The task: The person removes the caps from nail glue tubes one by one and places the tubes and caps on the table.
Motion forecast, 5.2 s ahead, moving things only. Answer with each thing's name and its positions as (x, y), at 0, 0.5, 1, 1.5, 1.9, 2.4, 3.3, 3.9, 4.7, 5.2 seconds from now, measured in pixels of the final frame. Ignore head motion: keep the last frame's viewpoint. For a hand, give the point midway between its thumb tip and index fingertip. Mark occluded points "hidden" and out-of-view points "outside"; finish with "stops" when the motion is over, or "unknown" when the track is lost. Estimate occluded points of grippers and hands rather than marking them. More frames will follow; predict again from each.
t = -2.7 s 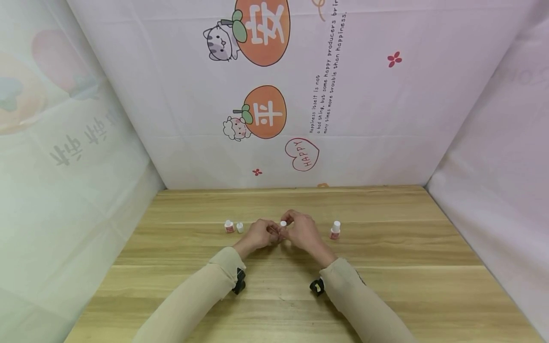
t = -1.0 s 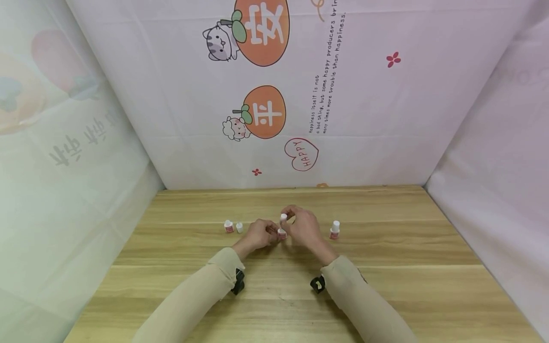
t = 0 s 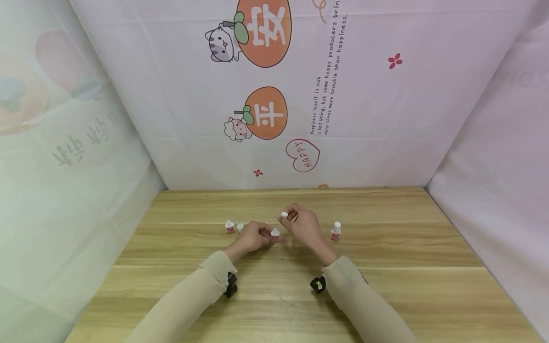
small nail glue bottle with pink label: (275, 235) (269, 237) (264, 239) (258, 239) (253, 241) (248, 242) (235, 240) (229, 238) stops
white glue cap with brush: (284, 215) (286, 218) (283, 222) (279, 226) (274, 230) (269, 232) (254, 233) (245, 233) stops
left hand: (278, 238) (273, 240) (267, 242) (262, 244) (256, 245) (250, 245) (238, 243) (233, 243) stops
right hand: (287, 217) (287, 219) (284, 223) (280, 227) (276, 231) (272, 233) (259, 235) (250, 235) (248, 236) (254, 235)

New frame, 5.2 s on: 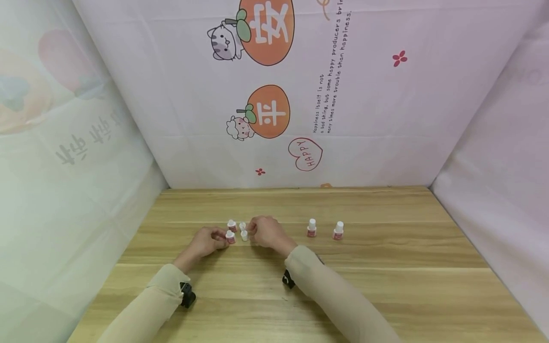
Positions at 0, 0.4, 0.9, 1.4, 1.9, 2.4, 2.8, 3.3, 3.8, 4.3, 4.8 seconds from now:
left hand: (233, 241) (231, 243) (227, 247) (231, 251) (240, 252) (249, 253) (252, 255) (262, 253) (272, 250) (279, 247) (285, 246)
right hand: (256, 234) (261, 236) (266, 237) (271, 238) (276, 240) (284, 240) (288, 239) (293, 238) (298, 239) (304, 240) (309, 241)

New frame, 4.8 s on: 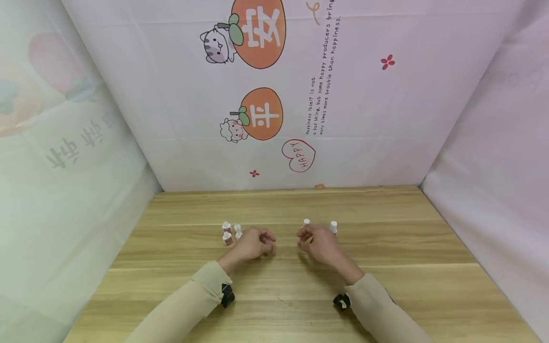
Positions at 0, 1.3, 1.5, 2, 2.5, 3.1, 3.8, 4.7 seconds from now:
small nail glue bottle with pink label: (306, 222) (306, 228) (307, 228) (305, 228) (299, 229) (289, 232) (285, 232) (283, 231)
right hand: (304, 240) (311, 223) (310, 223) (309, 225) (302, 225) (293, 228) stops

